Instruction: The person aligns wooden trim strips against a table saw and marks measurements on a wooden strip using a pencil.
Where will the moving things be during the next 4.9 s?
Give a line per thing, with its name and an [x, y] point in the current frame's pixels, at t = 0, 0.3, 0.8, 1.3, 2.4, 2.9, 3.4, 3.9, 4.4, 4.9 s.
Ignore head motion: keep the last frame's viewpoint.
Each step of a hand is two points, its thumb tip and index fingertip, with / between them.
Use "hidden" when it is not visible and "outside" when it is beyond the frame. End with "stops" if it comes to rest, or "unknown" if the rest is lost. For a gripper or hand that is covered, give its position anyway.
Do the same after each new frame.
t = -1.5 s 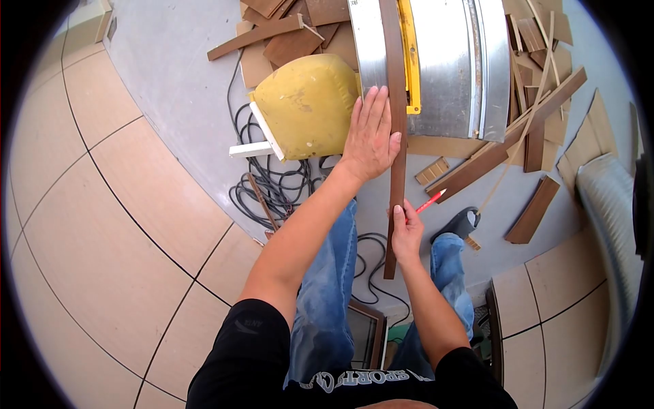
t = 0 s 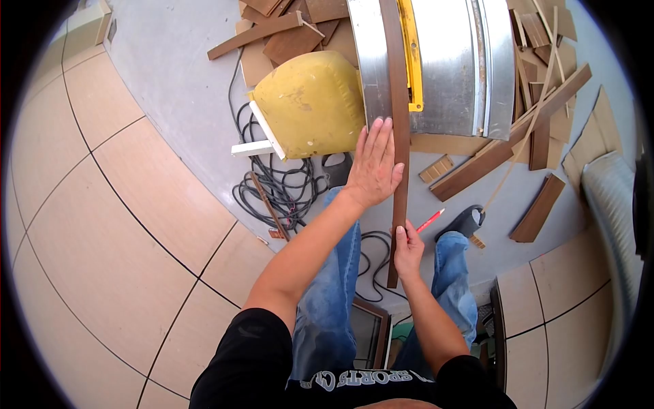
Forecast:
long brown wooden trim strip: [401, 138] [401, 141] [401, 143] [401, 146] [401, 150] [401, 152] stops
red pencil: [429, 221] [429, 223] [427, 228] [427, 232] [424, 243] [424, 246] [424, 249] [423, 251] stops
right hand: [398, 228]/[400, 218] [398, 231]/[399, 222] [397, 235]/[398, 225] [398, 239]/[398, 229] [397, 248]/[397, 239] [397, 254]/[397, 244] [396, 256]/[396, 247] [396, 259]/[396, 249] stops

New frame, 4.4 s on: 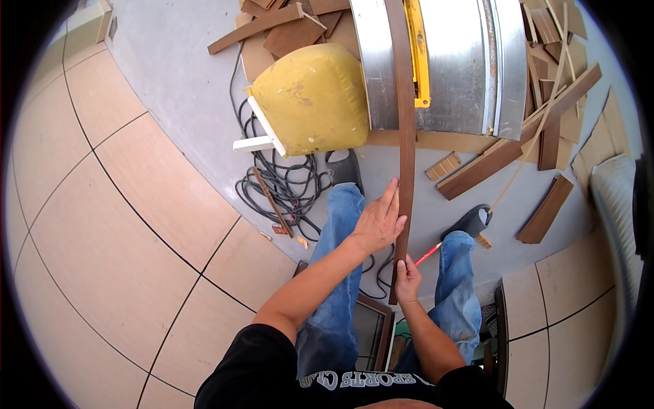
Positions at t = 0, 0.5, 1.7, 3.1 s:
long brown wooden trim strip: [407, 153] [407, 155] [340, 194] hidden
red pencil: [427, 255] [427, 256] [444, 282] hidden
left hand: [402, 218]/[398, 187] [401, 221]/[397, 191] [290, 149]/[299, 139] unknown
right hand: [400, 261]/[400, 252] [400, 263]/[401, 254] [405, 300]/[414, 284] unknown

